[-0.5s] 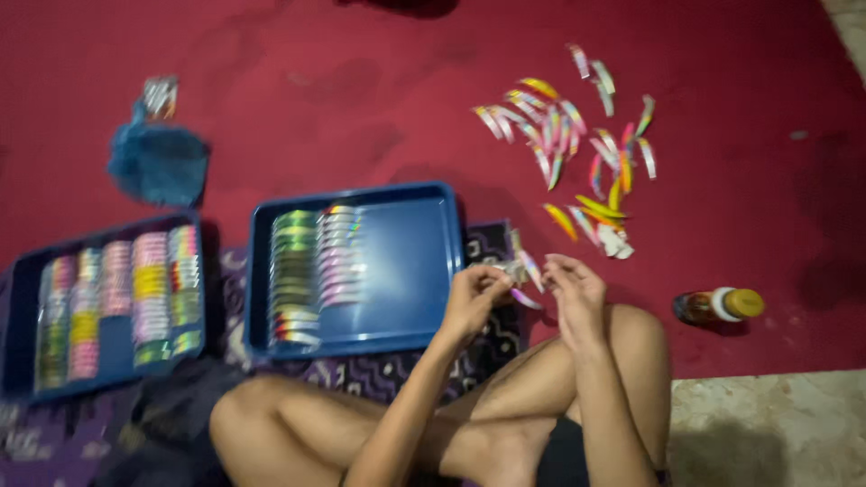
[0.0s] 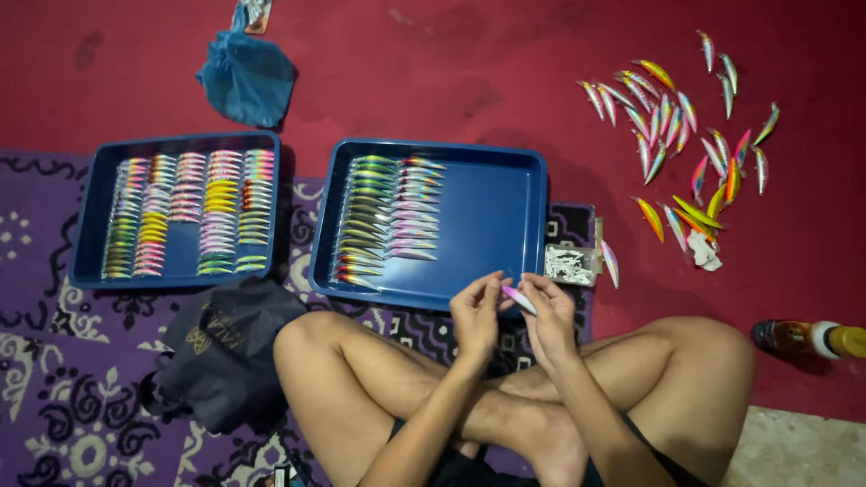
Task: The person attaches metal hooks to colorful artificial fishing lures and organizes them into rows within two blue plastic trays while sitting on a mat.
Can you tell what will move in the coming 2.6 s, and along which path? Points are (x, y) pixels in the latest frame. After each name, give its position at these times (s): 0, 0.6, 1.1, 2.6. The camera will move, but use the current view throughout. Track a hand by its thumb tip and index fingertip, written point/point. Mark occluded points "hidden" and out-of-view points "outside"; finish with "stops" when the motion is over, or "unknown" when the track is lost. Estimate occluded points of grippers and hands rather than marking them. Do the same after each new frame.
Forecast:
pink and white fishing lure: (518, 298) (510, 284) stops
left hand: (496, 280)/(502, 272) (504, 281)/(504, 266) (499, 277)/(505, 267) (514, 281)/(504, 266)

